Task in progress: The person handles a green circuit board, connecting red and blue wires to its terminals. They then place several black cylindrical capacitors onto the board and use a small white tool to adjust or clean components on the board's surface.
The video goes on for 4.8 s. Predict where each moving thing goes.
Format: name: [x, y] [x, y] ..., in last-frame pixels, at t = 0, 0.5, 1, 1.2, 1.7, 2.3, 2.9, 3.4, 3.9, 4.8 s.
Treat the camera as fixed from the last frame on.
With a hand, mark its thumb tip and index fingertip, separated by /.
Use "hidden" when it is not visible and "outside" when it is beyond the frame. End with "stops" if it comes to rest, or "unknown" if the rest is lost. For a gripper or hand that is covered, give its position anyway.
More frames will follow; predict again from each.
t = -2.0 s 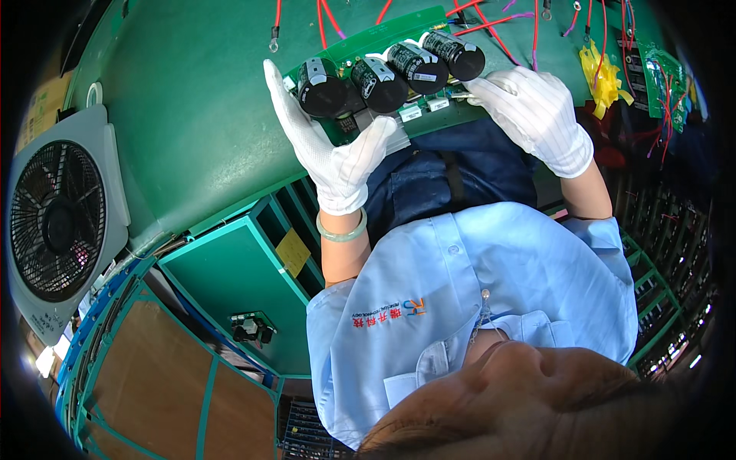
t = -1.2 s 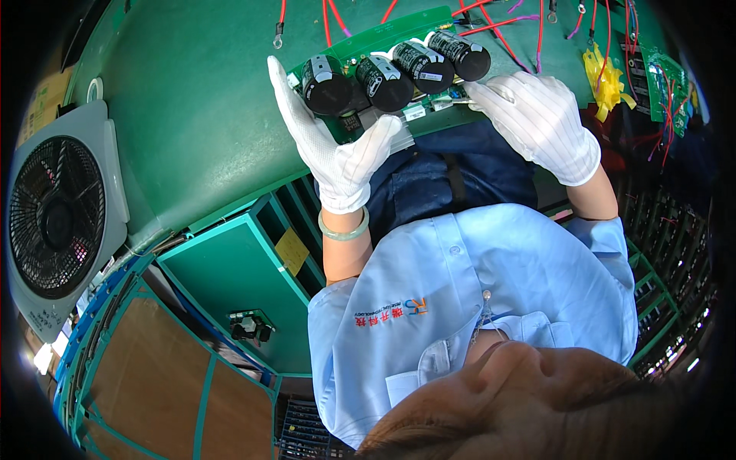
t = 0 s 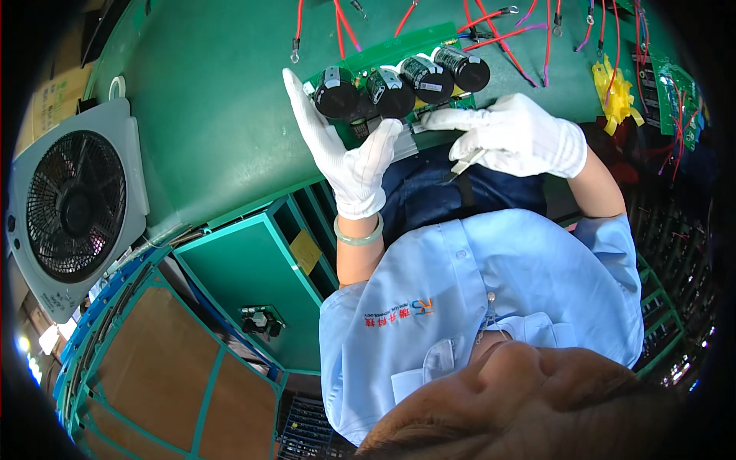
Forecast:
small blade tool with white taped handle: [465, 164] [479, 151] [500, 141] [490, 80] [484, 77] [482, 80] hidden hidden hidden hidden
strip of yellow tape: hidden hidden hidden hidden [425, 102] [430, 102] [432, 135] [615, 117] hidden hidden
left hand: [409, 125]/[292, 79] [420, 146]/[287, 86] [413, 139]/[284, 86] [406, 126]/[287, 78] [400, 122]/[289, 75] [406, 122]/[285, 77] [407, 122]/[289, 73] [403, 116]/[298, 69] [392, 111]/[296, 69] [389, 105]/[296, 68]
right hand: [476, 159]/[474, 154] [497, 142]/[487, 137] [514, 139]/[494, 117] [520, 90]/[497, 62] [487, 80]/[491, 66] [484, 84]/[490, 74] [468, 161]/[513, 156] [623, 110]/[623, 135] [616, 129]/[610, 115] [431, 99]/[427, 35]

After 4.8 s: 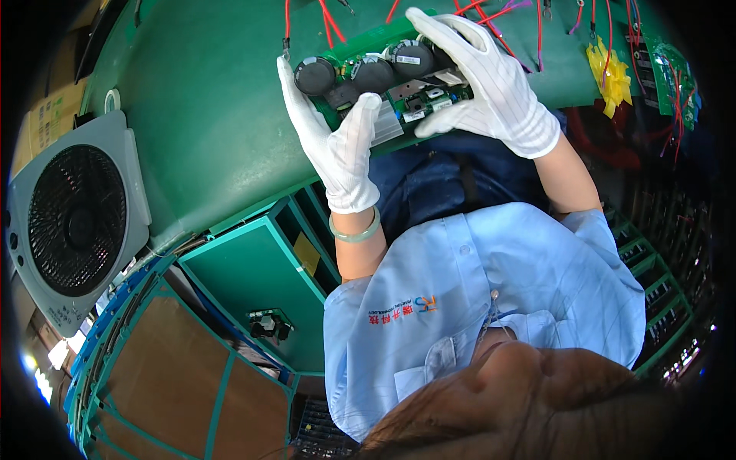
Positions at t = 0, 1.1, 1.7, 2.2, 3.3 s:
small blade tool with white taped handle: hidden [535, 50] [535, 51] [538, 49] [435, 129]
left hand: [382, 98]/[286, 68] [366, 97]/[282, 71] [349, 97]/[282, 72] [317, 82]/[290, 65] [347, 91]/[292, 65]
right hand: [425, 89]/[415, 24] [495, 48]/[472, 37] [495, 50]/[472, 37] [499, 47]/[475, 34] [453, 143]/[446, 119]

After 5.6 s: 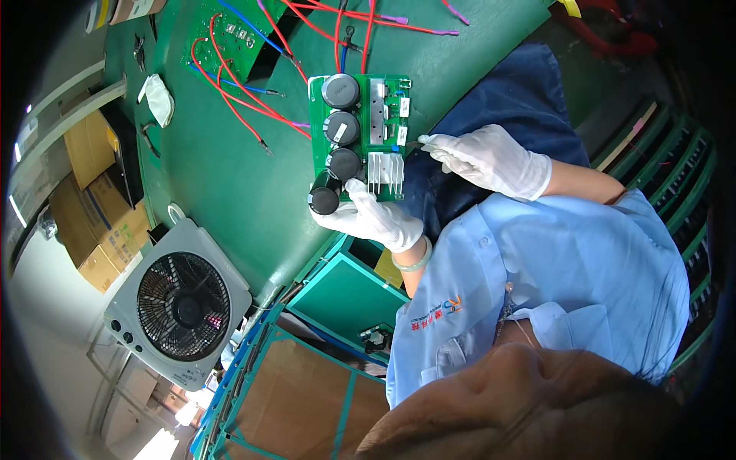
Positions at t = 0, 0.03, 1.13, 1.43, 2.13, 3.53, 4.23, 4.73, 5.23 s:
right hand: [443, 160]/[427, 137] [441, 160]/[427, 137] [441, 162]/[429, 157] [441, 162]/[424, 159] [446, 162]/[435, 144] stops

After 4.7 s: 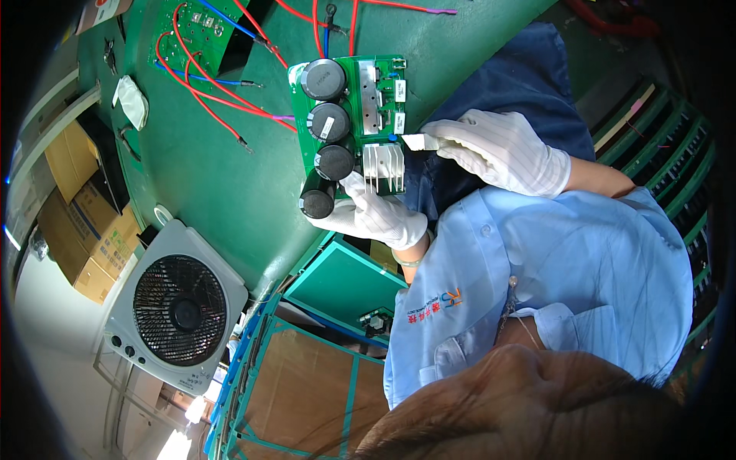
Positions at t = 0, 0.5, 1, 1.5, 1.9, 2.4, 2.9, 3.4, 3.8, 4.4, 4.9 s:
green circuit board with four black capacitors: [352, 127] [349, 124] [346, 122] [345, 115] [342, 122] [341, 125] [327, 130] [321, 120] [312, 110] [306, 108] [303, 102]
small blade tool with white taped handle: [422, 143] [421, 137] [420, 140] [441, 120] [480, 98] [528, 74] [383, 80] [384, 19] [368, 1] [376, 6] outside
left hand: [343, 173]/[311, 186] [342, 171]/[309, 182] [341, 166]/[306, 179] [338, 164]/[299, 172] [326, 169]/[295, 166] [316, 182]/[290, 168] [321, 191]/[292, 173] [301, 178]/[312, 167] [282, 169]/[295, 166] [281, 171]/[296, 171] [273, 171]/[296, 176]
right hand: [448, 157]/[437, 136] [447, 151]/[437, 131] [447, 154]/[438, 135] [462, 140]/[448, 111] [507, 65]/[482, 34] [501, 79]/[479, 42] [395, 68]/[351, 64] [362, 55]/[367, 33] [348, 32]/[344, 23] [353, 29]/[354, 24] outside

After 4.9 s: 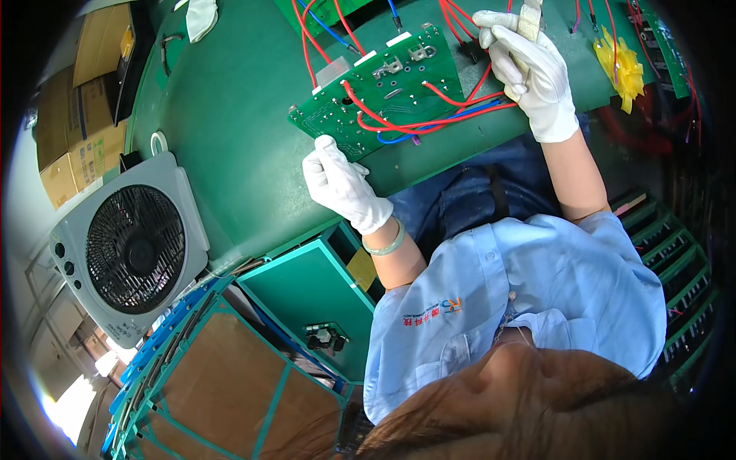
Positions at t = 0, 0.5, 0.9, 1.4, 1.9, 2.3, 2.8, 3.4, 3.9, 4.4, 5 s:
green circuit board with four black capacitors: [377, 94] [379, 94] [381, 99] [383, 99] [399, 123] [400, 132] [406, 142] [412, 147] [415, 150] [415, 150] [412, 156]
small blade tool with white taped handle: [529, 22] [525, 25] [516, 29] [477, 63] [501, 114] [506, 112] [517, 114] [531, 117] [511, 131] [513, 138] [501, 150]
left hand: [319, 141]/[335, 156] [320, 142]/[335, 151] [322, 143]/[336, 152] [338, 146]/[323, 147] [353, 158]/[342, 162] [333, 157]/[335, 160] [343, 158]/[345, 165] [352, 166]/[349, 176] [346, 170]/[338, 160] [333, 157]/[333, 118] [359, 162]/[334, 120]
right hand: [508, 31]/[479, 17] [502, 33]/[476, 23] [491, 40]/[463, 32] [451, 86]/[444, 59] [475, 115]/[468, 115] [488, 126]/[487, 131] [488, 129]/[483, 140] [509, 118]/[495, 78] [480, 136]/[463, 96] [484, 159]/[468, 97] [485, 168]/[466, 120]

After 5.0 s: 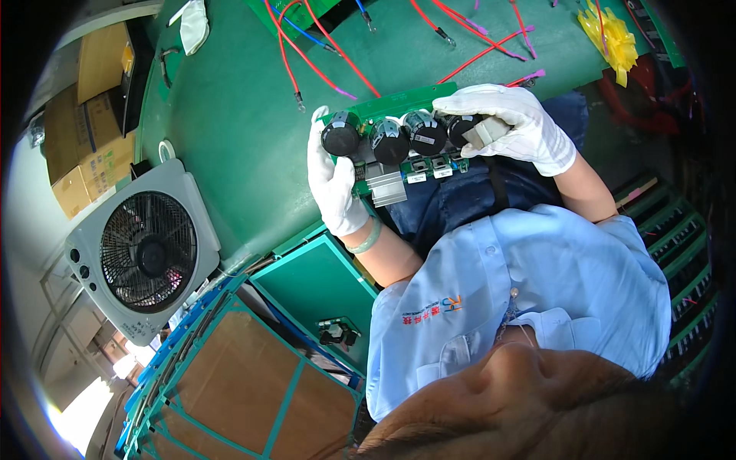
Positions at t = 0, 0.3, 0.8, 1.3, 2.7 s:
green circuit board with four black capacitors: [398, 146] [395, 164] [315, 203] [298, 189] [414, 149]
small blade tool with white taped handle: [486, 132] [549, 93] [584, 102] [570, 99] [543, 75]
left hand: [348, 157]/[324, 118] [349, 189]/[312, 155] [278, 237]/[254, 211] [257, 214]/[236, 186] [331, 159]/[324, 105]
right hand: [472, 153]/[446, 105] [521, 108]/[475, 68] [550, 92]/[516, 79] [534, 91]/[507, 83] [505, 62]/[475, 32]

